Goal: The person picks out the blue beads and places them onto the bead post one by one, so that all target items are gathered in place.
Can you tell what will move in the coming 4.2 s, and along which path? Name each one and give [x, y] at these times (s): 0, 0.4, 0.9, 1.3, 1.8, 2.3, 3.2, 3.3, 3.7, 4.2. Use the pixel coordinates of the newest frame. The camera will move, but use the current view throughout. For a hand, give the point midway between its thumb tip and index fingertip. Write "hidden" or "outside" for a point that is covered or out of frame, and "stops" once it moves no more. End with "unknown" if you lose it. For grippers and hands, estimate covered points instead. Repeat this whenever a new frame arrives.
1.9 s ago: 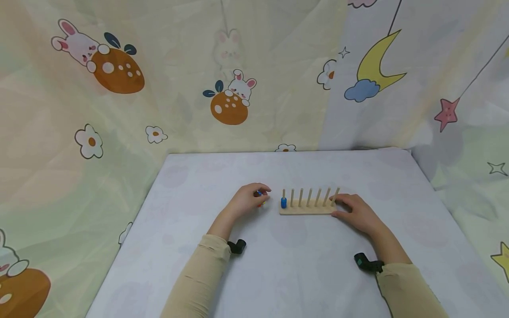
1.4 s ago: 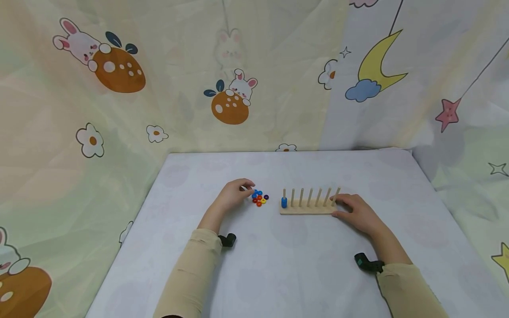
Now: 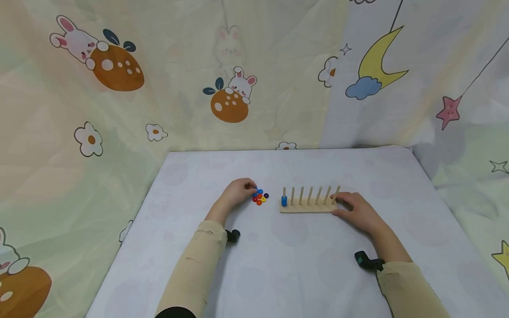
blue bead: [256, 191] [256, 191] [254, 190] [254, 189] [253, 188] [256, 182] [282, 183] [283, 185] [284, 186] [284, 190]
left hand: [258, 190] [257, 190] [254, 191] [256, 191] [256, 190] [259, 184] [285, 186] [286, 186] [287, 188] [287, 192]

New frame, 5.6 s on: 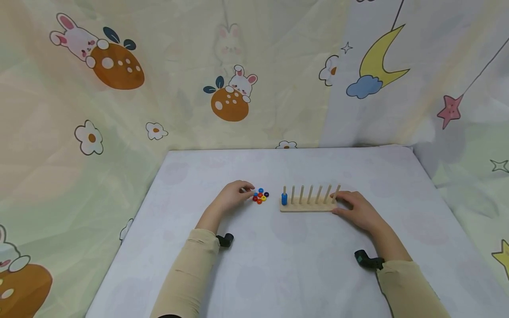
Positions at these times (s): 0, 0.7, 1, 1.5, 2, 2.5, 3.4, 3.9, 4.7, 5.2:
blue bead: [256, 194] [256, 194] [255, 192] [255, 191] [253, 190] [255, 183] [281, 182] [285, 186] [285, 193] [284, 192]
left hand: [256, 193] [256, 194] [256, 193] [256, 193] [255, 191] [258, 184] [283, 184] [287, 188] [285, 192] [263, 186]

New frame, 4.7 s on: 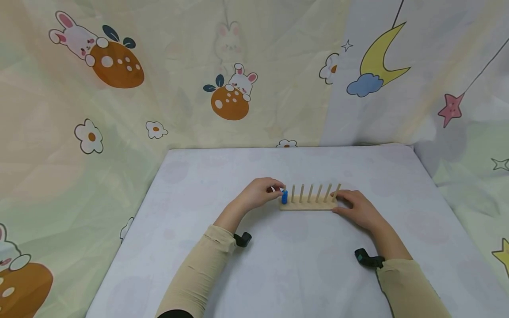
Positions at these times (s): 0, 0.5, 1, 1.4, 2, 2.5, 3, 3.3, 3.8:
blue bead: [261, 189] [261, 189] [261, 189] [261, 189] [259, 188] [261, 181] [276, 180] [282, 181] [285, 185]
left hand: [285, 191] [263, 185] [259, 188] [262, 189] [262, 190] [264, 184] [279, 182] [285, 184] [288, 187]

